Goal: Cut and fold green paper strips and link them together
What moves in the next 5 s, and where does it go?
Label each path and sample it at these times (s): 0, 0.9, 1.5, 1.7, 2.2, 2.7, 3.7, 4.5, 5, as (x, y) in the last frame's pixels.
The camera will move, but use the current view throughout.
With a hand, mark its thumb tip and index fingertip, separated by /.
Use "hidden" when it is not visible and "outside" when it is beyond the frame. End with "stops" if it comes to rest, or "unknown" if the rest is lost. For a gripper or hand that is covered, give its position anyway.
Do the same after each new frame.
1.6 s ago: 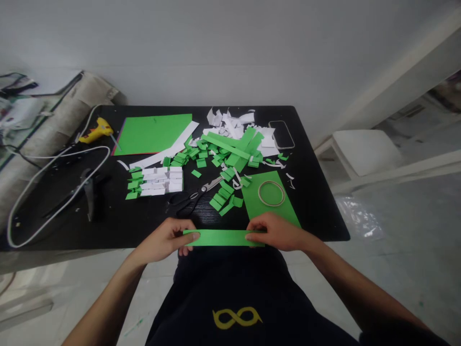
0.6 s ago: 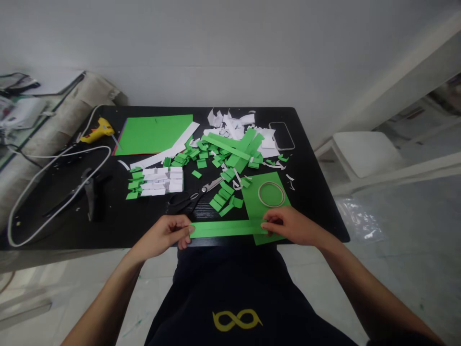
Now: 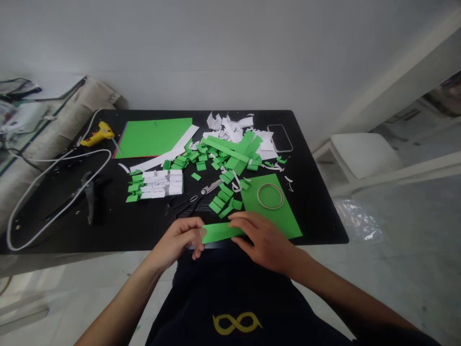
green paper strip: (225, 232) (227, 225) (224, 221) (224, 220) (225, 229) stops
left hand: (208, 230)/(202, 239) (204, 220)/(201, 220) (201, 219)/(202, 215) (199, 219)/(203, 217) (200, 223)/(205, 228) (212, 234)/(221, 233) (218, 227)/(219, 225) stops
right hand: (235, 239)/(226, 230) (248, 229)/(248, 228) (249, 219)/(247, 215) (253, 215)/(249, 213) (251, 243)/(245, 229) (220, 238)/(222, 243) (220, 230)/(220, 237) (219, 228)/(222, 233) (220, 229)/(224, 233)

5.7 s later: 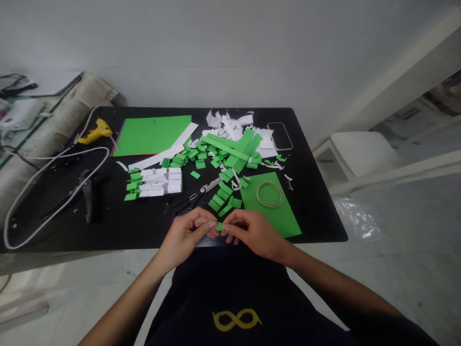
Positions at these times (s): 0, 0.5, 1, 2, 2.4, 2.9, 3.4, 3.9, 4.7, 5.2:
left hand: (216, 223)/(216, 224) (215, 221)/(215, 224) (217, 223)/(217, 224) (217, 224)/(217, 225) (217, 222)/(219, 226) (216, 225)/(219, 224) (216, 223)/(218, 226) (219, 225)/(219, 228) (217, 228)/(218, 231) (220, 227)/(223, 230)

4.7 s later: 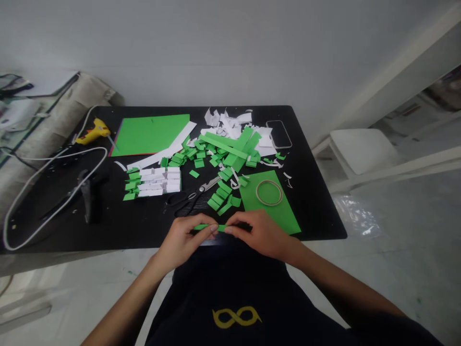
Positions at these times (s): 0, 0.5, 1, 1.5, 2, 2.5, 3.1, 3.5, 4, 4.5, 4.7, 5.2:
left hand: (216, 227)/(218, 229) (219, 226)/(222, 228) (214, 224)/(217, 226) (215, 224)/(218, 227) (221, 224)/(225, 228) (222, 224)/(226, 226) (224, 218)/(225, 222) (224, 218)/(224, 223) (221, 219)/(221, 225) (223, 221)/(222, 227) stops
right hand: (225, 230)/(223, 231) (225, 228)/(221, 230) (228, 226)/(226, 229) (230, 226)/(227, 226) (226, 226)/(223, 227) (228, 223)/(226, 223) (225, 219)/(230, 213) (229, 218)/(226, 213) (227, 224)/(223, 213) (226, 225)/(223, 218) stops

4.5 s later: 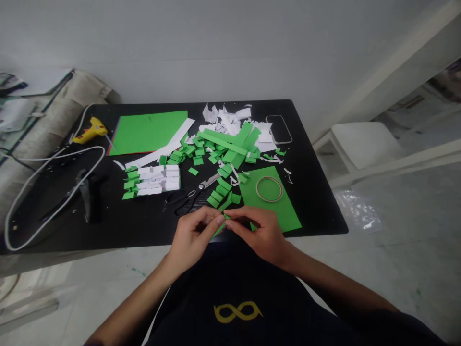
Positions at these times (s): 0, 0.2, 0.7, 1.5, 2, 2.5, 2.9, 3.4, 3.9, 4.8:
left hand: (222, 218)/(222, 224) (221, 217)/(221, 224) (223, 220)/(224, 223) (221, 217)/(222, 223) (222, 219)/(226, 223) (223, 221)/(228, 224) (222, 221)/(225, 225) (220, 222)/(221, 226) (219, 224)/(219, 230) (215, 225)/(214, 230)
right hand: (226, 222)/(222, 215) (225, 225)/(220, 213) (226, 224)/(224, 215) (226, 222)/(227, 223) (228, 222)/(230, 224) (230, 219)/(230, 220) (237, 217)/(237, 221) (237, 216)/(238, 220) (241, 221)/(245, 225) (239, 221)/(242, 228)

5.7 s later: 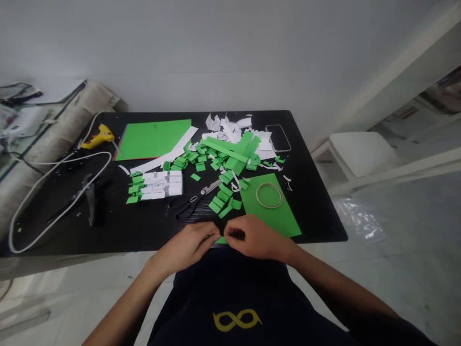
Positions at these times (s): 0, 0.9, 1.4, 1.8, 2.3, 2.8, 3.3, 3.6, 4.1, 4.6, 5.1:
green paper strip: (221, 240) (222, 234) (224, 234) (226, 231) (222, 236) (227, 221) (227, 222) (230, 230) (230, 230) (235, 244) (235, 225)
left hand: (217, 236)/(218, 242) (212, 229)/(213, 236) (201, 229)/(198, 238) (205, 230)/(202, 238) (212, 232)/(208, 240) (207, 219)/(211, 211) (221, 214)/(221, 207) (225, 213)/(217, 220) (228, 218)/(224, 222) (226, 220)/(230, 223) (235, 226)/(229, 214)
right hand: (227, 238)/(225, 244) (233, 232)/(231, 233) (253, 231)/(255, 237) (250, 216)/(250, 216) (231, 236)/(232, 241) (231, 223)/(231, 223) (225, 230)/(226, 222) (225, 231)/(234, 228) (225, 227)/(233, 227) (236, 219)/(233, 220) (236, 217)/(242, 204)

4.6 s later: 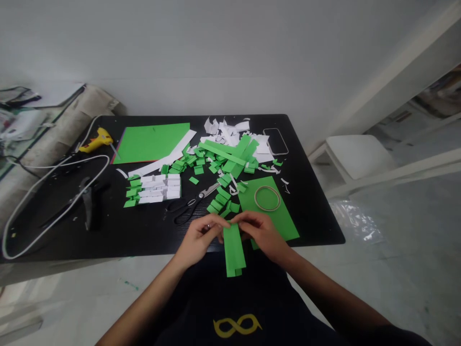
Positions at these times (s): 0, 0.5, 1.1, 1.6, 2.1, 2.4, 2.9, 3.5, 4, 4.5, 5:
green paper strip: (233, 248) (233, 228) (233, 230) (233, 223) (234, 226) (235, 222) stops
left hand: (224, 223)/(228, 227) (234, 230)/(227, 217) (231, 231)/(229, 233) (228, 226)/(223, 228) (230, 229)/(228, 231) (227, 229)/(218, 223) (225, 223)/(222, 226) (224, 222)/(221, 227) (225, 225)/(224, 226) (222, 221)/(219, 225) (226, 225)/(218, 226)
right hand: (234, 222)/(231, 224) (234, 220)/(240, 207) (232, 223)/(235, 216) (237, 218)/(241, 211) (232, 225)/(238, 218) (235, 221)/(240, 215) (233, 222)/(238, 215) (232, 222)/(236, 215) (233, 223)/(233, 216) (235, 221)/(235, 216) (236, 218)/(239, 214)

